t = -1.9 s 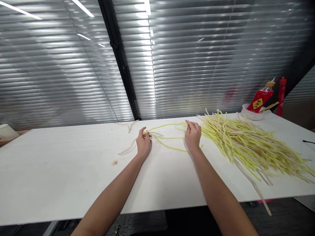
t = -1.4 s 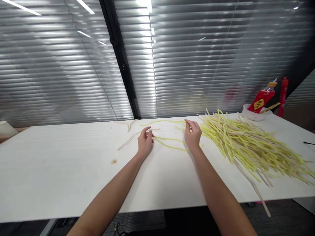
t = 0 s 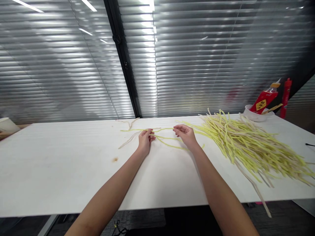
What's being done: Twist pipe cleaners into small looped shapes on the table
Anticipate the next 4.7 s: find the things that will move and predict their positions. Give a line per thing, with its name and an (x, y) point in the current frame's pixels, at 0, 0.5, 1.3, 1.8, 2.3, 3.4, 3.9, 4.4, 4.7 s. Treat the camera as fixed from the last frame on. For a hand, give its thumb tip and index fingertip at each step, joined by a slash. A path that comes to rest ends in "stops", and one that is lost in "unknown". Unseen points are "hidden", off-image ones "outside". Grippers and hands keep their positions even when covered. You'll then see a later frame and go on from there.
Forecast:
yellow pipe cleaner: (150, 131) (151, 132) (155, 135) (156, 131) (167, 152) (167, 156) (167, 158) (165, 153) (164, 156)
left hand: (151, 129)/(152, 130) (148, 129)/(149, 129) (147, 130)/(148, 129) (141, 129)/(142, 129) (160, 133)/(163, 134) (167, 140)/(172, 144) (167, 140)/(173, 144) (167, 138)/(170, 144) (167, 141)/(171, 144)
right hand: (174, 130)/(174, 128) (175, 130)/(174, 127) (183, 129)/(182, 126) (183, 127)/(183, 125) (175, 129)/(175, 128) (169, 134)/(169, 134) (169, 135)/(169, 133) (169, 137)/(168, 130) (168, 138)/(167, 131)

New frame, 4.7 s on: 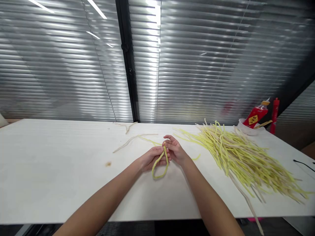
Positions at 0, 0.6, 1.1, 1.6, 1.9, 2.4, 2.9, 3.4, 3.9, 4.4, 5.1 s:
yellow pipe cleaner: (160, 164) (160, 154) (158, 150) (158, 149) (157, 149) (155, 149) (153, 149) (151, 146) (150, 147) (156, 142) (161, 142)
left hand: (164, 148)/(168, 152) (161, 143)/(162, 144) (156, 138)/(156, 139) (155, 138)/(155, 139) (155, 138)/(155, 139) (154, 137)/(153, 138) (153, 136)/(152, 137) (149, 135)/(149, 136) (149, 134)/(148, 136) (147, 134)/(147, 135) (152, 136)/(152, 136)
right hand: (165, 145)/(165, 138) (160, 143)/(160, 139) (155, 148)/(154, 147) (156, 151)/(156, 153) (155, 153)/(154, 153) (152, 157)/(152, 158) (153, 160)/(153, 158) (154, 159)/(153, 159) (153, 160)/(153, 159) (159, 146)/(160, 144) (161, 143)/(163, 139)

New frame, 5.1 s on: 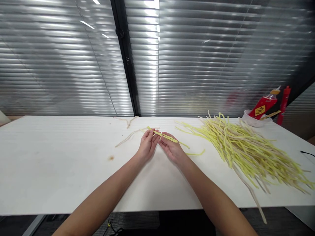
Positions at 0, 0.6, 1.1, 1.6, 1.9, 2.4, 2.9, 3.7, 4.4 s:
yellow pipe cleaner: (163, 136) (164, 133) (165, 133) (161, 137) (158, 135) (158, 135) (160, 136) (155, 137) (155, 137)
left hand: (153, 130)/(153, 130) (155, 131)/(156, 131) (157, 133)/(159, 133) (156, 131)/(158, 134) (157, 132)/(160, 136) (158, 133)/(161, 134) (160, 133)/(163, 136) (155, 130)/(158, 135) (154, 131)/(158, 136)
right hand: (163, 137)/(164, 133) (167, 132)/(165, 131) (170, 131)/(169, 131) (163, 136)/(161, 140) (160, 140)/(160, 143) (159, 139)/(159, 142) (160, 139)/(161, 142) (158, 139)/(156, 141) (156, 142)/(154, 142)

